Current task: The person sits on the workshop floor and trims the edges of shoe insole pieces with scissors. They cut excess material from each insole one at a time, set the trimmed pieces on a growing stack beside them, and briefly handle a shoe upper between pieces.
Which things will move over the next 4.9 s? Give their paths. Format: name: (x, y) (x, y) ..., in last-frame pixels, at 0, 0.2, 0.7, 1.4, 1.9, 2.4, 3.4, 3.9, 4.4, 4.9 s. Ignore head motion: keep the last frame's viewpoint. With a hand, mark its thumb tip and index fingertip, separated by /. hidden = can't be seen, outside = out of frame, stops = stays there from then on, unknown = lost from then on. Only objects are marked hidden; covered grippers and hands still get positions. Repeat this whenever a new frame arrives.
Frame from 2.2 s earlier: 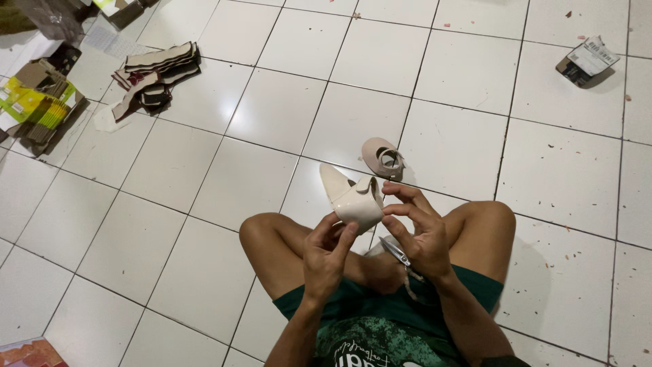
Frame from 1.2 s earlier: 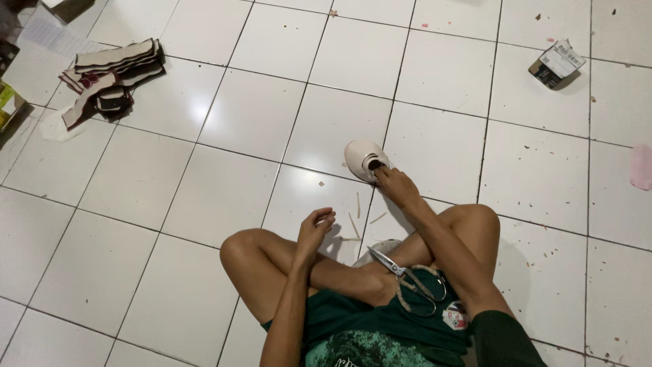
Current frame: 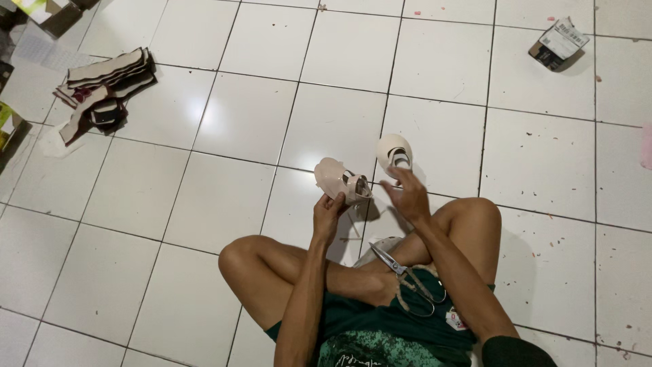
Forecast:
pale pink shoe upper: (339, 181) (349, 187) (397, 152) (432, 140) (432, 140) (432, 140) (449, 153) (538, 188) stops
scissors with wrapped handles: (404, 274) (404, 274) (404, 274) (404, 274) (389, 249) (331, 240) (348, 242) (340, 236) (355, 242) (357, 233)
left hand: (343, 188)/(347, 184) (348, 189)/(355, 186) (352, 193)/(357, 188) (361, 204)/(361, 197) (364, 210)/(361, 202) (337, 217)/(338, 209) (326, 231)/(331, 222) (320, 229)/(326, 222) (336, 225)/(341, 217) (356, 222)/(352, 208)
right hand: (377, 181)/(386, 165) (363, 205)/(364, 191) (392, 163)/(394, 155) (396, 186)/(403, 176) (376, 235)/(377, 220) (332, 217)/(333, 198) (432, 163)/(434, 145) (510, 210)/(515, 196) (478, 199)/(497, 189) (360, 250)/(360, 225)

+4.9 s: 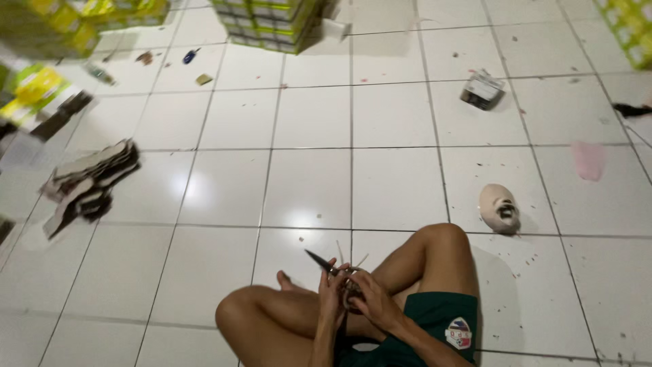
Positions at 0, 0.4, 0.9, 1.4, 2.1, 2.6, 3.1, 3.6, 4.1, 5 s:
scissors with wrapped handles: (339, 275) (354, 262) (299, 247) (243, 223) (258, 227) (275, 231) (286, 219) (338, 235) (336, 254) (295, 257)
stack of dark-edged beige strips: (94, 173) (94, 173) (94, 173) (94, 173) (117, 174) (222, 215) (254, 250) stops
maroon strip with beige backing: (67, 206) (67, 206) (67, 206) (67, 206) (93, 227) (203, 265) (241, 282) (241, 282) (241, 282) (260, 279)
pair of small red discs: hidden hidden (66, 180) (66, 180) hidden hidden hidden (259, 252) hidden hidden
white paper piece: (37, 238) (37, 238) (37, 238) (37, 238) (55, 251) (158, 287) (200, 310) stops
left hand: (343, 267)/(338, 254) (360, 254)/(350, 239) (282, 255)/(272, 252) (146, 191)/(116, 194) (156, 190)/(123, 187) (264, 226)/(232, 216) (243, 231)/(234, 229) (262, 242)/(254, 235) (277, 246)/(271, 232) (272, 260)/(270, 256)
right hand: (351, 295)/(347, 270) (363, 275)/(355, 250) (306, 259)/(305, 239) (248, 230)/(243, 212) (264, 236)/(259, 218) (267, 237)/(269, 217) (271, 226)/(278, 205) (321, 241)/(328, 239) (321, 260)/(329, 254) (281, 266)/(285, 250)

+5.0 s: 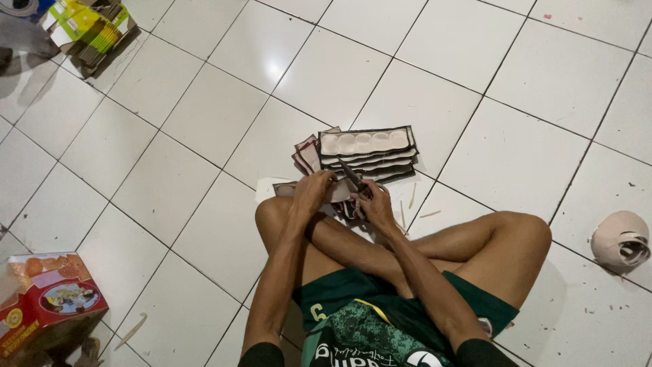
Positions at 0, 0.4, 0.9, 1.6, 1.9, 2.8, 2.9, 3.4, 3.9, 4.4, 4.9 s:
scissors with wrapped handles: (362, 187) (397, 191) (365, 209) (472, 179) (451, 201) (580, 317) (586, 323) (566, 322) (450, 313) (432, 293) (432, 293)
maroon strip with beige backing: (324, 190) (339, 158) (349, 169) (328, 168) (390, 180) (520, 266) (521, 269) (506, 276) (490, 253) stops
pair of small red discs: hidden (334, 207) (379, 198) (451, 184) stops
left hand: (337, 177)/(337, 173) (342, 147)/(337, 129) (324, 166)/(320, 150) (332, 175)/(317, 155) (378, 183)/(377, 173) (418, 262)/(422, 263) (420, 263)/(420, 263) (416, 233)/(428, 226) (436, 240)/(434, 206) (436, 249)/(438, 232) (435, 253)/(439, 236)
right hand: (344, 187)/(354, 175) (379, 187)/(387, 181) (352, 211)/(357, 197) (461, 166)/(469, 166) (433, 200)/(436, 197) (539, 288)/(541, 281) (538, 288)/(549, 287) (526, 287)/(537, 290) (440, 321)/(440, 314) (423, 299)/(417, 290) (424, 297)/(415, 300)

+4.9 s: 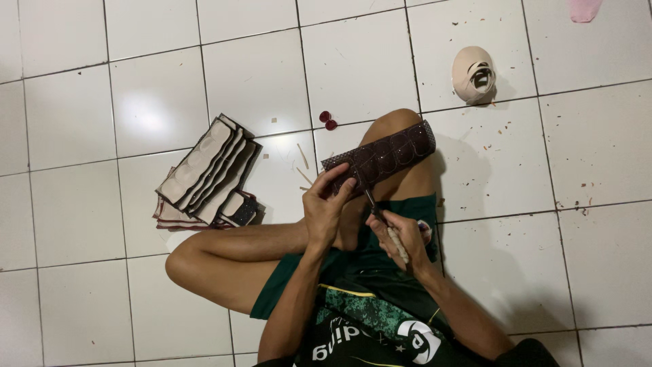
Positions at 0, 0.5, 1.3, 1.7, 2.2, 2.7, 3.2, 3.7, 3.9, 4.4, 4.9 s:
scissors with wrapped handles: (378, 213) (378, 216) (380, 212) (379, 212) (382, 207) (382, 207) (383, 209) (385, 211) (384, 208) (370, 199) (374, 180)
maroon strip with beige backing: (379, 158) (382, 160) (388, 167) (390, 169) (394, 173) (393, 170) (393, 170) (394, 169) (393, 167) (384, 161) (382, 145)
left hand: (354, 182)/(349, 165) (356, 186)/(350, 169) (366, 195)/(360, 175) (366, 196)/(362, 176) (368, 207)/(365, 186) (362, 205)/(363, 183) (356, 202)/(364, 183) (350, 202)/(362, 186) (350, 190)/(343, 157) (347, 166)/(339, 156) (354, 155)/(340, 135)
right hand: (372, 222)/(371, 228) (370, 224)/(374, 233) (372, 219)/(372, 228) (372, 219)/(374, 233) (376, 215)/(377, 223) (377, 219)/(374, 225) (378, 220)/(375, 226) (377, 223)/(380, 229) (376, 218)/(378, 225) (373, 203)/(359, 206) (374, 192)/(362, 191)

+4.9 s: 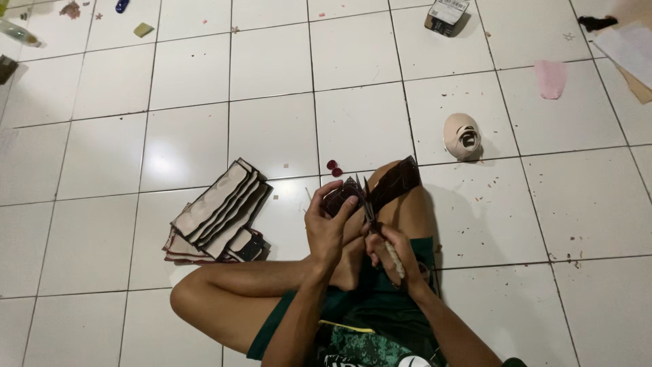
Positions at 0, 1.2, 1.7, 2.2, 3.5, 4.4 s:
scissors with wrapped handles: (373, 223) (361, 222) (361, 220) (352, 219) (360, 216) (360, 221)
maroon strip with beige backing: (380, 191) (314, 199) (317, 192) (307, 190) (322, 209) (315, 205)
left hand: (355, 198)/(343, 181) (330, 198)/(321, 170) (322, 195)/(290, 163) (322, 193)/(314, 177) (338, 216)/(335, 197) (326, 217)/(308, 193)
right hand: (372, 235)/(362, 234) (359, 240)/(355, 237) (352, 236)/(354, 236) (341, 233)/(343, 226) (355, 233)/(350, 224) (356, 239)/(353, 235)

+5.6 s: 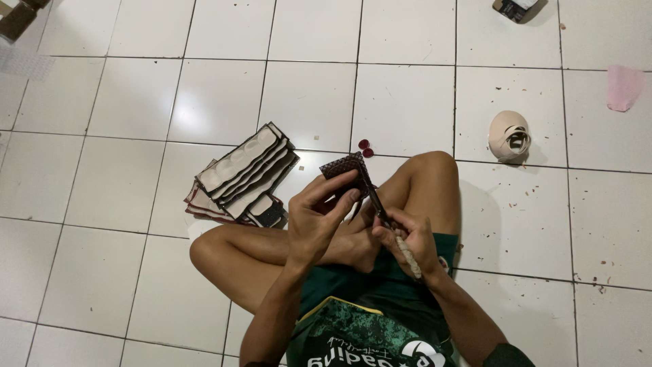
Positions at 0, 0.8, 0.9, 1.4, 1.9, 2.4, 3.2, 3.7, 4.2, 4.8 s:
maroon strip with beige backing: (343, 177) (354, 186) (354, 186) (359, 196) (359, 196) (353, 189) (343, 180) (344, 186) stops
left hand: (357, 195)/(354, 172) (360, 197)/(361, 175) (361, 196)/(361, 174) (366, 205)/(369, 183) (358, 205)/(367, 185) (352, 204)/(365, 187) (357, 185)/(352, 168) (359, 192)/(356, 174) stops
right hand: (373, 231)/(375, 228) (377, 231)/(374, 224) (376, 231)/(374, 224) (383, 228)/(378, 224) (380, 232)/(381, 227) (380, 235)/(383, 233) (371, 222)/(364, 209) (373, 225)/(369, 219) (372, 226)/(371, 224) (372, 226)/(375, 227)

